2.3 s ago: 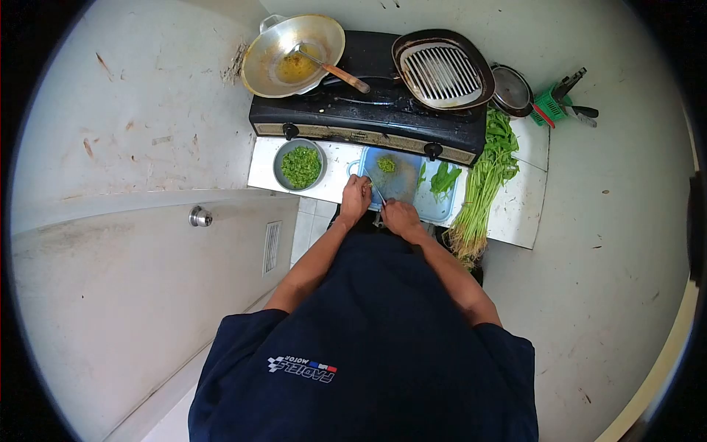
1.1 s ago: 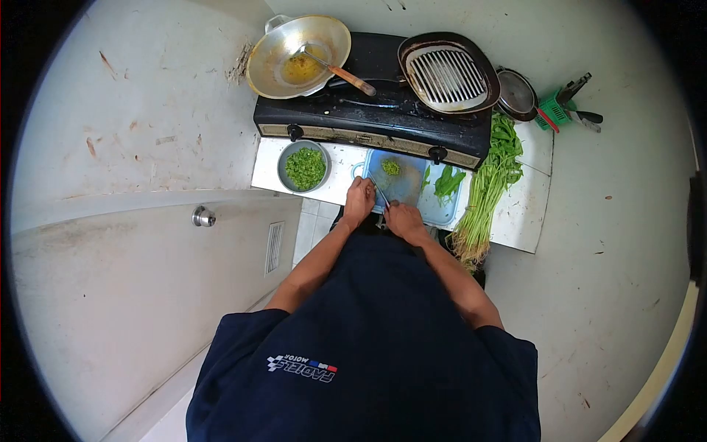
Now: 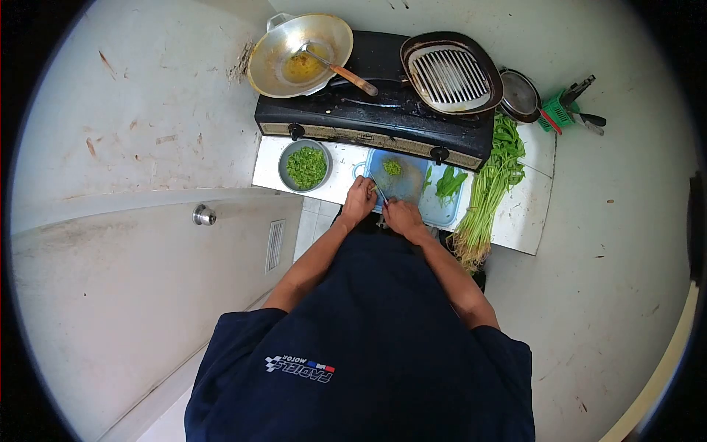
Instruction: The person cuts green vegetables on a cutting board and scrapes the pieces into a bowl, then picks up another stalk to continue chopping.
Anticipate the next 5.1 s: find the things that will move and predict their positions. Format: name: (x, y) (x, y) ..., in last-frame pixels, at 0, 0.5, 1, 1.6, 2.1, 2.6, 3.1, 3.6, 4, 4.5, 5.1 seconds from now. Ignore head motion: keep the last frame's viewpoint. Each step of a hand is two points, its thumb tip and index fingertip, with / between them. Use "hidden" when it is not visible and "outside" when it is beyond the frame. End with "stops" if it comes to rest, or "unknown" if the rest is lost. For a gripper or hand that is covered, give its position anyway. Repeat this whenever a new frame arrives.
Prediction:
kitchen knife with red handle: (382, 194) (383, 196) (385, 196) (387, 194) (385, 195) (386, 195) (390, 192) (393, 181) (385, 186) stops
right hand: (385, 206)/(393, 208) (387, 208)/(393, 210) (389, 209)/(396, 211) (390, 207)/(399, 207) (387, 205)/(396, 206) (387, 205)/(396, 208) (398, 209)/(409, 209) (398, 199)/(409, 200) (385, 204)/(395, 206) stops

